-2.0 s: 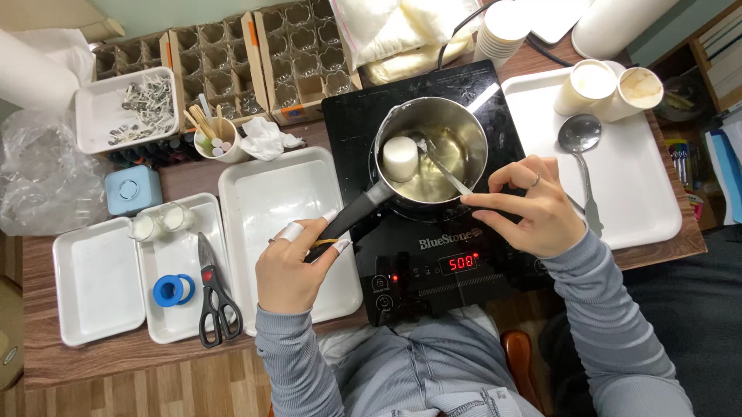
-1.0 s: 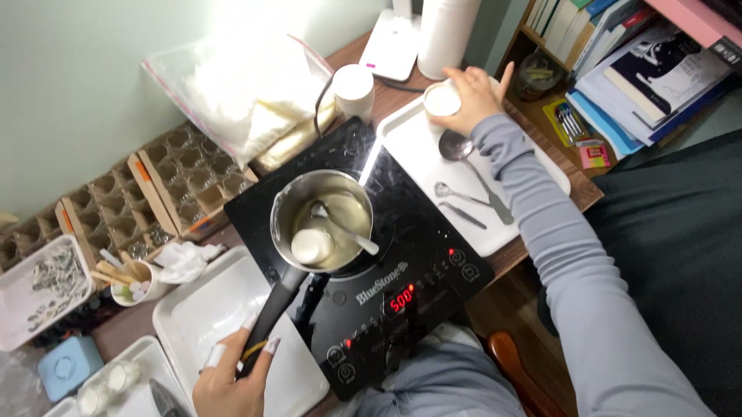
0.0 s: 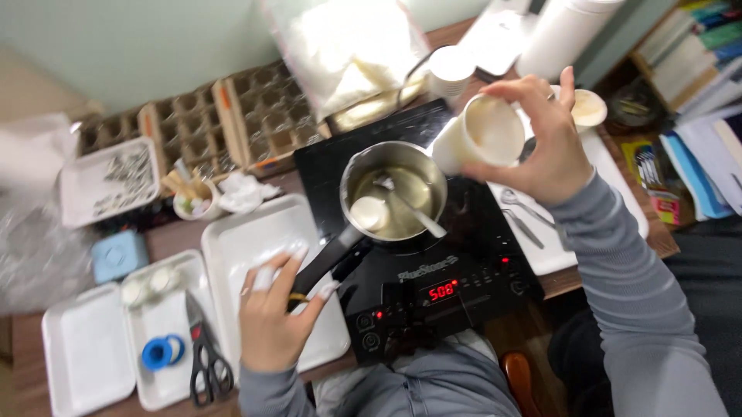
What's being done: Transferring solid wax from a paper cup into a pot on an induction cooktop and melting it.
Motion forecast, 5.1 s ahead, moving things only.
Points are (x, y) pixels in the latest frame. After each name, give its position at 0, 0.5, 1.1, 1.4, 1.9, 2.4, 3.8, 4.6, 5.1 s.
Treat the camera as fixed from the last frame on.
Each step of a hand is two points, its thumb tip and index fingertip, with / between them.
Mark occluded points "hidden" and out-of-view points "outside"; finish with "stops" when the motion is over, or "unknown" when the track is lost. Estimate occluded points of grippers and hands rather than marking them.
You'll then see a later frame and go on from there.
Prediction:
paper cup of white wax: (480, 134) (372, 201) (315, 233) (303, 240) (310, 200) (317, 192) (352, 186) (352, 173) (352, 173)
long metal spoon: (413, 210) (408, 206) (403, 202) (410, 178) (438, 163) (458, 179) (459, 170) (445, 176) (431, 182)
left hand: (326, 290)/(299, 255) (395, 226)/(346, 170) (348, 251)/(294, 203) (340, 258)/(292, 203) (336, 215)/(310, 167) (335, 209)/(316, 163) (357, 194)/(350, 156) (367, 201)/(350, 147) (362, 207)/(354, 148)
right hand: (464, 169)/(488, 96) (366, 240)/(370, 160) (436, 241)/(424, 221) (417, 189)/(414, 182) (455, 161)/(448, 163) (496, 179)/(488, 181) (525, 167)/(508, 164) (512, 197)/(500, 185) (494, 215)/(485, 197)

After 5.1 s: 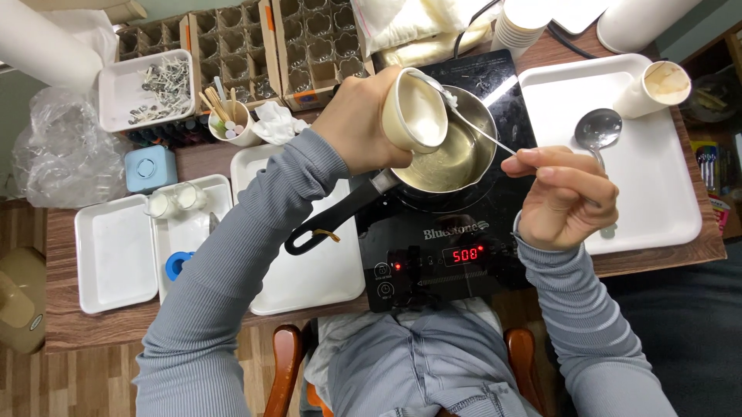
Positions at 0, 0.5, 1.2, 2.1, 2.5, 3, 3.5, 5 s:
paper cup of white wax: (413, 112) (408, 115) (404, 122) (405, 129) (404, 128) (414, 124) (406, 126) (414, 116)
long metal spoon: (493, 139) (499, 120) (502, 107) (505, 103) (506, 108) (509, 127) (498, 120) (503, 121)
left hand: (411, 155)/(414, 87) (402, 161)/(409, 94) (396, 171)/(411, 109) (388, 179)/(413, 118) (386, 178)/(408, 117) (387, 140)/(400, 94) (385, 151)/(393, 98) (401, 162)/(404, 102)
right hand: (566, 183)/(558, 163) (585, 144)/(567, 138) (587, 106)/(568, 114) (587, 90)/(570, 100) (589, 96)/(570, 106) (584, 131)/(570, 135) (563, 120)/(556, 122) (576, 126)/(567, 123)

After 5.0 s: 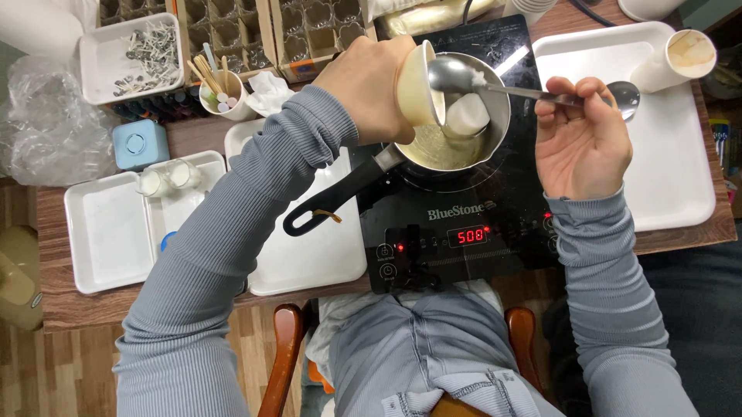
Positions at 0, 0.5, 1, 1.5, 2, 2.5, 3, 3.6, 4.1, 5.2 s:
paper cup of white wax: (419, 86) (417, 91) (416, 93) (419, 77) (419, 87) (414, 93) (419, 84) (415, 99) (409, 90) (395, 75)
long metal spoon: (516, 91) (515, 81) (514, 83) (511, 90) (521, 91) (521, 91) (510, 124) (515, 125) (523, 116) (462, 108)
left hand: (404, 138)/(407, 70) (404, 139)/(411, 79) (404, 131)/(397, 79) (410, 121)/(402, 62) (406, 129)/(406, 69) (400, 144)/(406, 85) (423, 120)/(429, 28) (418, 141)/(425, 62) (412, 131)/(413, 41) (407, 101)/(390, 31)
right hand: (596, 97)/(587, 93) (593, 65)/(580, 76) (590, 68)/(577, 83) (594, 98)/(576, 102) (567, 76)/(547, 86) (564, 79)/(545, 90) (549, 115)/(526, 124) (550, 148)/(539, 128) (558, 138)/(538, 115) (482, 137)/(478, 128)

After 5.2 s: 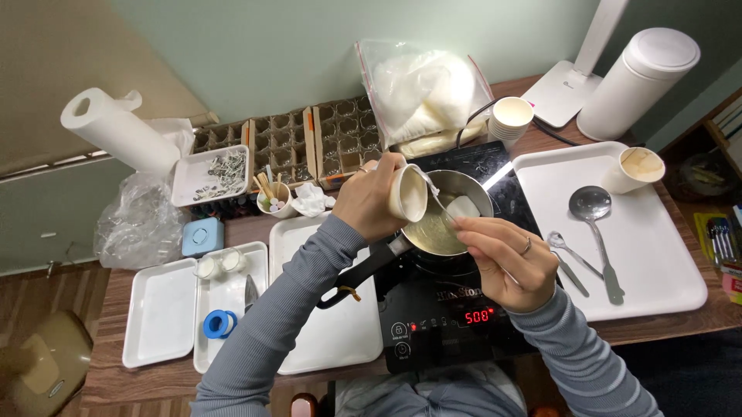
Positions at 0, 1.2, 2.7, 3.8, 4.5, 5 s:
paper cup of white wax: (406, 193) (407, 197) (424, 193) stops
long metal spoon: (451, 217) (479, 203) (487, 231) (497, 218) (503, 212) (504, 211)
left hand: (415, 212)/(401, 165) (400, 191)/(404, 163) (416, 197)/(417, 163) (431, 212)/(433, 167) (428, 223)/(426, 172) (429, 226)/(419, 169)
right hand: (467, 237)/(464, 230) (503, 197)/(485, 199) (494, 223)/(493, 222) (532, 223)/(525, 223) (530, 216)/(522, 216) (536, 211)/(521, 214)

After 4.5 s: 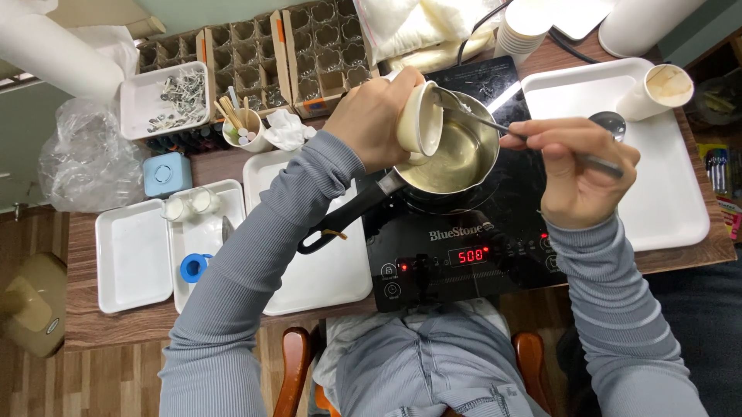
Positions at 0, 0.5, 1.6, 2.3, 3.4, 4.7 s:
paper cup of white wax: (419, 119) (417, 118) (411, 120) (419, 114) (416, 104) (417, 124)
long metal spoon: (512, 133) (513, 131) (508, 128) (514, 104) (512, 109) (509, 122)
left hand: (421, 150)/(419, 85) (422, 152)/(410, 82) (410, 161)/(410, 99) (426, 137)/(409, 80) (385, 107)/(393, 60) (409, 145)/(406, 94)
right hand: (546, 136)/(535, 137) (553, 130)/(533, 135) (569, 135)/(545, 137) (571, 95)/(545, 101) (564, 100)/(528, 106) (559, 111)/(543, 117)

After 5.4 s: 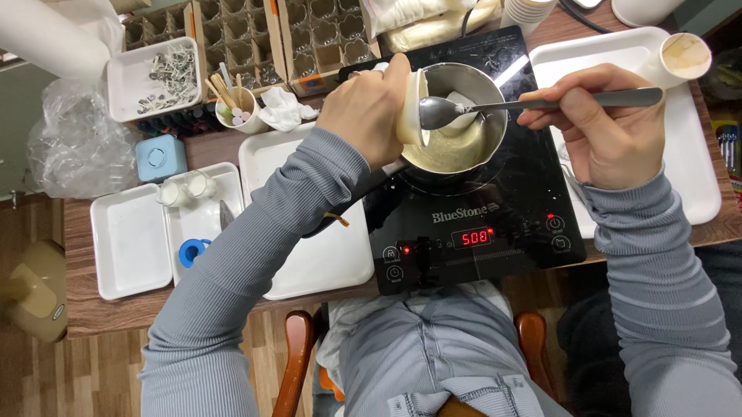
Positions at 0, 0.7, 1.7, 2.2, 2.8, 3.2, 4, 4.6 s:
paper cup of white wax: (412, 109) (407, 96) (404, 104) (408, 100) (404, 97) (400, 96) (407, 108) (413, 117)
long metal spoon: (527, 104) (519, 118) (487, 125) (486, 123) (508, 115) (521, 113) (513, 135) (515, 124)
left hand: (393, 128)/(390, 80) (385, 119)/(386, 42) (411, 134)/(388, 64) (399, 141)/(395, 59) (397, 129)/(393, 52) (395, 123)/(392, 58) (397, 117)/(404, 67) (398, 114)/(415, 77)
right hand: (573, 92)/(557, 98) (541, 106)/(531, 108) (504, 109)/(499, 111) (501, 110)/(497, 110) (526, 100)/(518, 102) (561, 105)/(554, 107) (553, 142)/(547, 138) (554, 114)/(553, 123)

